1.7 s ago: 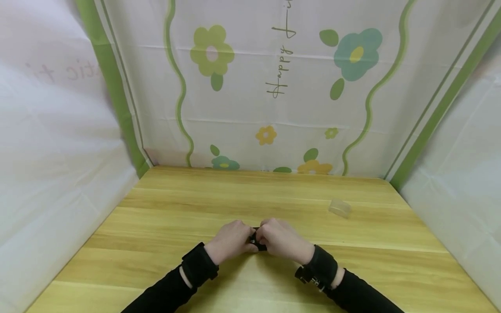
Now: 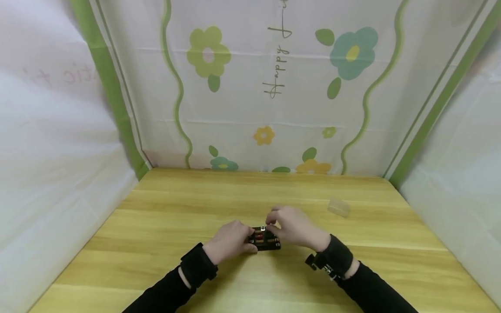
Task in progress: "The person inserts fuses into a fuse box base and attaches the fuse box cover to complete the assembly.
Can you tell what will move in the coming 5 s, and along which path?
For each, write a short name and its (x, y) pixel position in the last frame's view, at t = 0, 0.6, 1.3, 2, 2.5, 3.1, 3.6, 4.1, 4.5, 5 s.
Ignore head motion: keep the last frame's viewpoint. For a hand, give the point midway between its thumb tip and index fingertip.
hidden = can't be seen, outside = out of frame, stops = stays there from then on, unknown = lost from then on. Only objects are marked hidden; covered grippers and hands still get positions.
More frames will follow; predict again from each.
clear plastic fuse box cover: (338, 208) (338, 208) (338, 208) (338, 208) (338, 206) (338, 206) (335, 205) (335, 204) (334, 203) (327, 201)
left hand: (253, 250) (253, 250) (253, 249) (253, 249) (253, 250) (253, 250) (253, 249) (257, 243) (259, 229) (258, 226)
right hand: (266, 229) (305, 197) (338, 199) (344, 206) (344, 208) (344, 209) (342, 206) (341, 204) (339, 203) (332, 203)

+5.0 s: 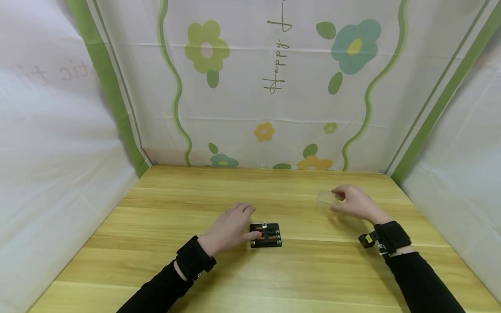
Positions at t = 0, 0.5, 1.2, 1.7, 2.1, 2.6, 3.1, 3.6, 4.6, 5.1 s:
clear plastic fuse box cover: (328, 199) (316, 201) (306, 203) (303, 205) (300, 205) (296, 206) (292, 208) (285, 212) (271, 221) (267, 228)
left hand: (258, 224) (259, 223) (275, 211) (291, 205) (295, 207) (294, 208) (288, 210) (282, 215) (268, 225) (264, 232)
right hand: (333, 201) (320, 203) (311, 205) (308, 207) (305, 208) (301, 209) (296, 211) (290, 217) (277, 226) (272, 231)

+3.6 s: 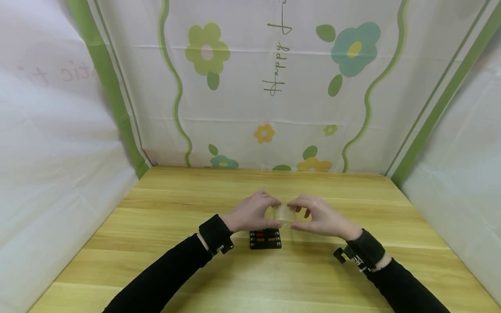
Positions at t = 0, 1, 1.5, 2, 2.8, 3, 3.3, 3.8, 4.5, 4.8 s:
clear plastic fuse box cover: (285, 214) (271, 223) (267, 229) (265, 234) stops
left hand: (281, 217) (268, 227) (263, 234) (261, 239) (261, 240) stops
right hand: (290, 219) (277, 227) (272, 233) (271, 238) (270, 239) (270, 238) (270, 240) stops

